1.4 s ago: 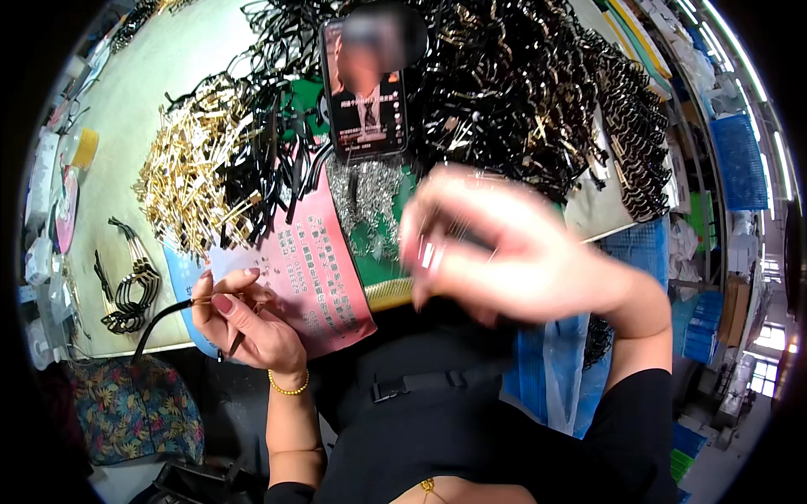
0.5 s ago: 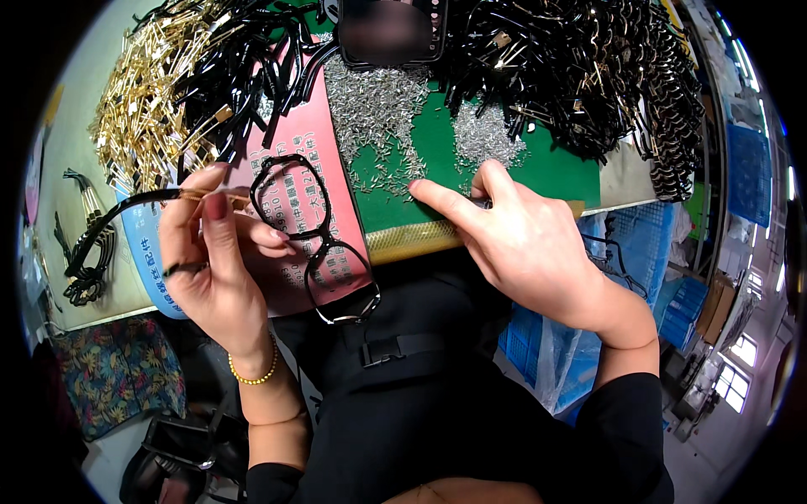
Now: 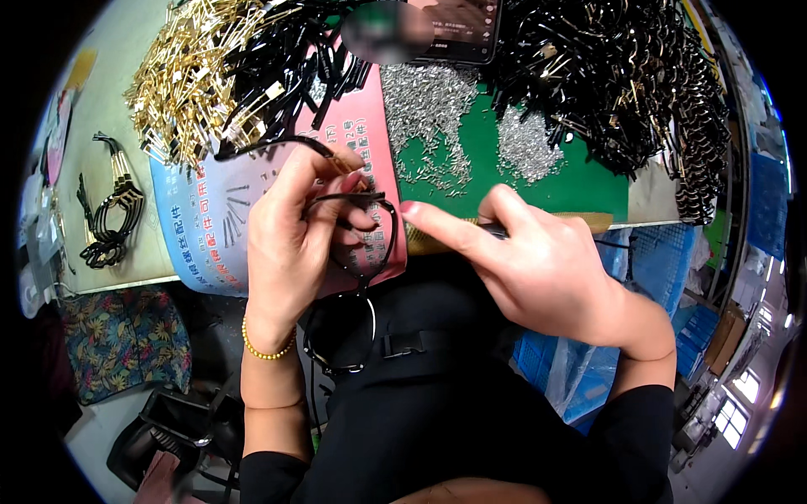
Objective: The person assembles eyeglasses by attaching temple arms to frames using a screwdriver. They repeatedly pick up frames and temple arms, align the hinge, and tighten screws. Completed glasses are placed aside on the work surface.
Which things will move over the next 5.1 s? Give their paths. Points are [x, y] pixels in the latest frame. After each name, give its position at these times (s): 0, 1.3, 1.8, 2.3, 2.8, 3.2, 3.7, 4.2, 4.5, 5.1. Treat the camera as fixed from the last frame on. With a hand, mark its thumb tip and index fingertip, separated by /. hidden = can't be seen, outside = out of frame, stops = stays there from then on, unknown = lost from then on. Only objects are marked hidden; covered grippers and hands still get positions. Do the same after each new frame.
black electric screwdriver: [494, 231] [454, 209] [530, 209] [490, 201] [513, 206] [515, 207] [541, 222] [569, 239] [566, 233] [568, 228]
black eyeglass frame: [353, 287] [369, 290] [377, 287] [351, 180] [351, 177] [351, 177] [344, 155] [344, 153] [343, 154] [345, 144]
black and gold temple arm: [293, 140] [315, 145] [326, 147] [249, 49] [265, 55] [265, 55] [246, 56] [256, 54] [251, 54] [246, 54]
black and gold temple arm: [340, 197] [368, 200] [379, 198] [312, 84] [189, 244] [241, 277] [307, 312] [315, 339] [312, 330] [303, 299]
left hand: [339, 186]/[346, 175] [353, 196]/[355, 186] [357, 198]/[365, 176] [294, 102]/[284, 51] [205, 234]/[204, 197] [331, 284]/[326, 288] [361, 267]/[347, 267] [366, 266]/[355, 265] [367, 269]/[354, 266] [346, 254]/[352, 247]
right hand: [490, 251]/[417, 212] [457, 230]/[389, 198] [433, 214]/[403, 172] [499, 210]/[475, 176] [514, 226]/[457, 176] [512, 232]/[455, 177] [471, 270]/[401, 228] [465, 264]/[397, 225] [466, 262]/[391, 231] [463, 257]/[393, 226]

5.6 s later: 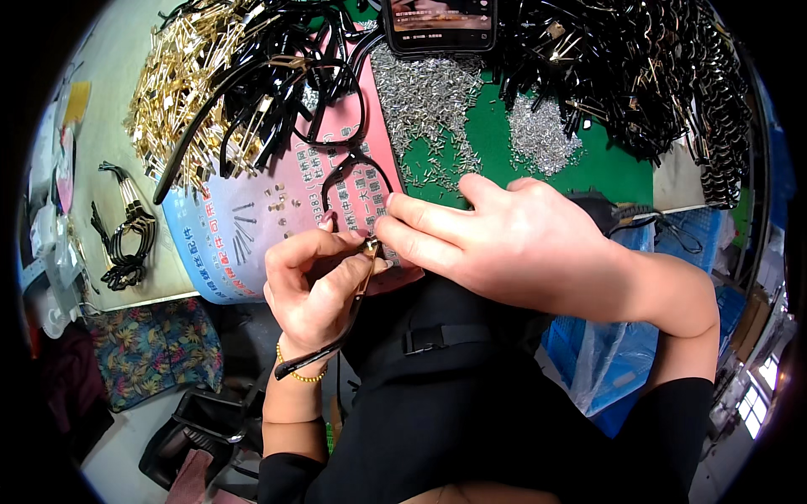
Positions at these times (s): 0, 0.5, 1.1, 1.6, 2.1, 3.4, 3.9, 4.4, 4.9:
black electric screwdriver: [583, 212] [575, 205] [583, 219] [544, 267] [539, 266] [701, 188] [721, 194] [716, 195] [682, 306]
black and gold temple arm: [223, 84] [235, 85] [243, 104] hidden hidden hidden hidden hidden hidden
black and gold temple arm: [343, 335] [337, 323] [345, 317] hidden hidden hidden hidden hidden hidden
small stack of assembled glasses: [126, 237] [126, 237] [126, 237] [126, 237] [130, 228] [704, 26] [721, 46] hidden hidden
long row of nested assembled glasses: [719, 132] [719, 132] [719, 132] hidden hidden [689, 99] [713, 115] [733, 110] [733, 110]
left hand: [366, 258]/[362, 259] [362, 251]/[361, 255] [372, 248]/[363, 245] [183, 243]/[171, 244] [151, 248]/[122, 235] [718, 38]/outside [732, 55]/[703, 16] unknown
right hand: [455, 248]/[410, 219] [441, 243]/[406, 220] [442, 243]/[422, 211] [498, 220]/[478, 211] [512, 241]/[485, 220] [711, 144]/[707, 106] [736, 163]/[727, 133] [730, 164]/[724, 157] [714, 207]/[700, 192]

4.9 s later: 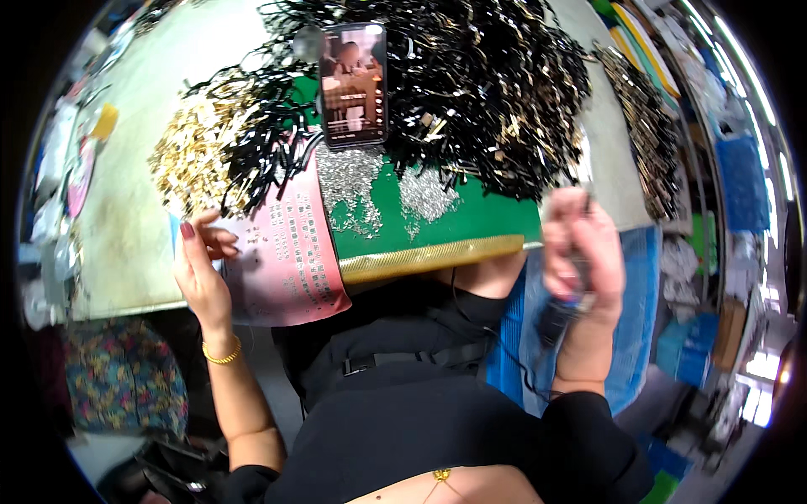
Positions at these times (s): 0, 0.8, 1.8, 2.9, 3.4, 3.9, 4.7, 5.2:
black electric screwdriver: [566, 296] hidden [521, 245] [431, 273] [449, 271] [448, 273] [456, 245] [465, 247]
gold metal temple piece: hidden hidden hidden [354, 272] [369, 263] [385, 270] [367, 257] [378, 251]
black plastic temple tip: hidden hidden [511, 213] [435, 242] [455, 242] [453, 243] [382, 208] [392, 199]
left hand: [180, 230]/[212, 215] [202, 242]/[231, 231] [196, 186]/[190, 184] [332, 258]/[328, 252] [344, 269]/[344, 255] [364, 284]/[362, 268] [367, 262]/[371, 239] [383, 253]/[387, 235]
right hand: [574, 208]/[555, 200] [501, 172]/[510, 165] [486, 218]/[494, 210] [402, 236]/[412, 241] [421, 245]/[432, 245] [421, 247]/[431, 248] [454, 251]/[446, 221] [450, 255]/[431, 232]

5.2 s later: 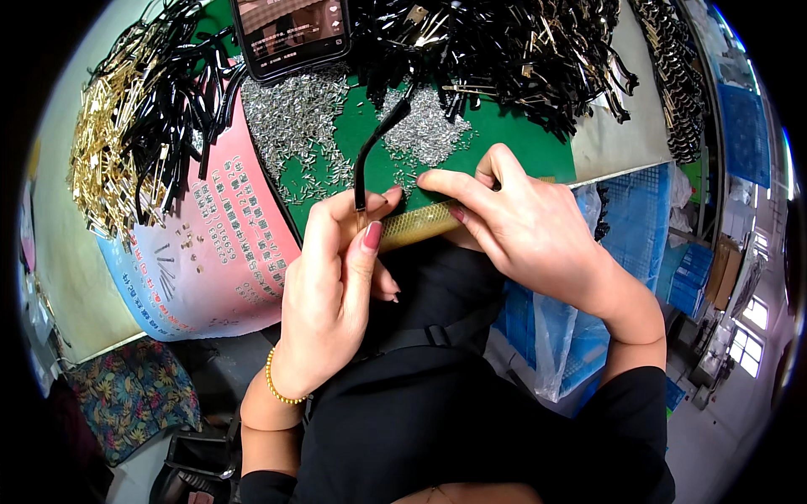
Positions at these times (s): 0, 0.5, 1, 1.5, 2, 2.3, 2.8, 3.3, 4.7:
black electric screwdriver: [485, 202] [450, 211] [492, 298] [382, 239] [267, 178] [457, 247] [492, 255] [499, 246] [427, 204]
gold metal temple piece: [361, 224] [339, 218] [359, 216] [177, 264] [222, 270] [254, 274] [311, 279] [305, 283] hidden
black plastic temple tip: [372, 141] [356, 145] [382, 152] [156, 281] [108, 197] [113, 202] [276, 285] [249, 291] [307, 140]
gold metal temple piece: hidden hidden hidden hidden hidden hidden [375, 256] [377, 255] [317, 225]
black plastic temple tip: hidden hidden hidden hidden [210, 203] [405, 238] [517, 236] [517, 223] [307, 245]
left hand: [369, 227]/[370, 196] [345, 230]/[355, 212] [359, 234]/[353, 202] [174, 274]/[157, 253] [129, 212]/[123, 228] [128, 217]/[116, 215] [346, 268]/[325, 254] [339, 278]/[318, 265] [320, 237]/[334, 213]
right hand: [463, 211]/[434, 182] [448, 220]/[405, 179] [417, 246]/[390, 207] [230, 174]/[228, 146] [257, 200]/[257, 168] [394, 275]/[415, 252] [440, 246]/[465, 230] [444, 238]/[468, 222] [450, 221]/[399, 185]

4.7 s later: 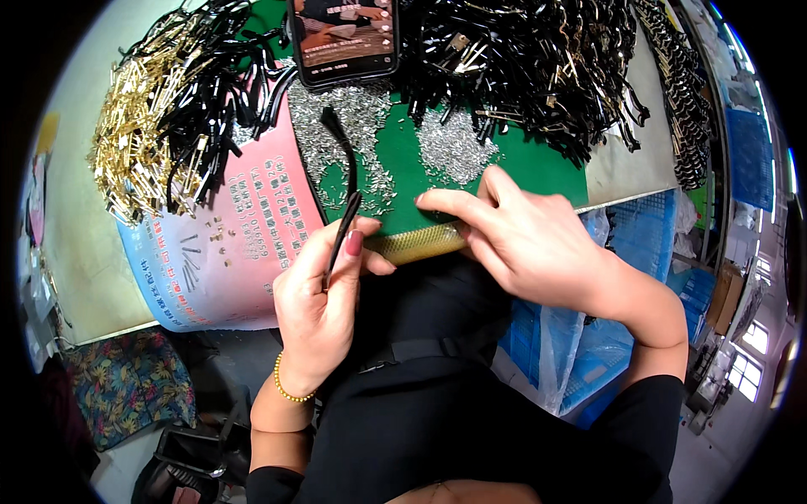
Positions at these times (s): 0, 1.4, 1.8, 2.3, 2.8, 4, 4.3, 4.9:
black electric screwdriver: [454, 218] [539, 19] [437, 255] [462, 218] [464, 219] [400, 232] [396, 233] [392, 229]
gold metal temple piece: hidden [203, 259] [195, 242] [186, 222] [179, 202] [313, 209] [312, 207] [308, 200]
black plastic temple tip: [345, 149] [140, 283] [236, 189] [353, 177] [104, 233] [241, 197] [241, 190] [244, 175]
black plastic temple tip: [338, 248] hidden [262, 237] [352, 221] [151, 224] [291, 202] [331, 215] [291, 193]
black eyeglass frame: hidden outside [310, 276] [297, 245] [291, 251] [324, 307] stops
left hand: [352, 242]/[366, 221] [205, 268]/[187, 227] [258, 237]/[267, 210] [321, 240]/[337, 211] [187, 210]/[186, 186] [283, 219]/[293, 198] [285, 241]/[300, 215] [293, 220]/[291, 210]
right hand: [473, 235]/[429, 199] [486, 23]/[504, 31] [426, 266]/[415, 231] [460, 240]/[411, 205] [463, 239]/[412, 205] [408, 256]/[337, 234] [406, 256]/[337, 236] [394, 246]/[323, 224]

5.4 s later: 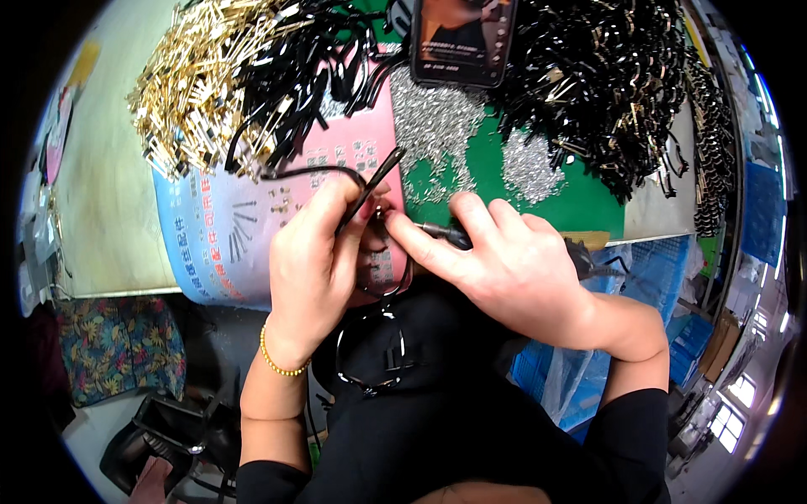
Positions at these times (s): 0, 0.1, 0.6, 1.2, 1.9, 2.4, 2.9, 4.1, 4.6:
black electric screwdriver: [504, 247] [536, 236] [511, 225] [527, 236] [513, 223] [454, 248] [558, 255] [549, 241] [624, 132]
gold metal temple piece: [373, 202] [374, 196] [332, 92] [321, 97] [314, 71] [317, 60] [311, 66] [319, 68] hidden
black plastic temple tip: [318, 170] [319, 164] [261, 47] [235, 65] [230, 71] [230, 52] [205, 82] [224, 80] hidden
gold metal temple piece: hidden hidden hidden [263, 232] [354, 302] [348, 275] [349, 272] [344, 279] hidden
black plastic temple tip: [375, 183] [377, 180] [311, 55] [205, 251] [297, 375] [278, 342] [287, 337] [281, 352] hidden
black eyeglass frame: [378, 302] [378, 301] [354, 205] [348, 208] [341, 168] [346, 158] [342, 164] [347, 168] [129, 252]
left hand: [361, 213]/[370, 196] [356, 205]/[372, 194] [289, 111]/[288, 68] [268, 227]/[270, 212] [366, 283]/[354, 291] [353, 270]/[344, 271] [361, 275]/[357, 270] [347, 266]/[340, 261] [114, 217]/[117, 219]
right hand: [450, 246]/[410, 213] [445, 240]/[415, 202] [513, 239]/[484, 203] [518, 250]/[474, 210] [514, 244]/[462, 191] [463, 275]/[402, 240] [457, 273]/[388, 240] [422, 260]/[396, 229] [615, 131]/[623, 120]

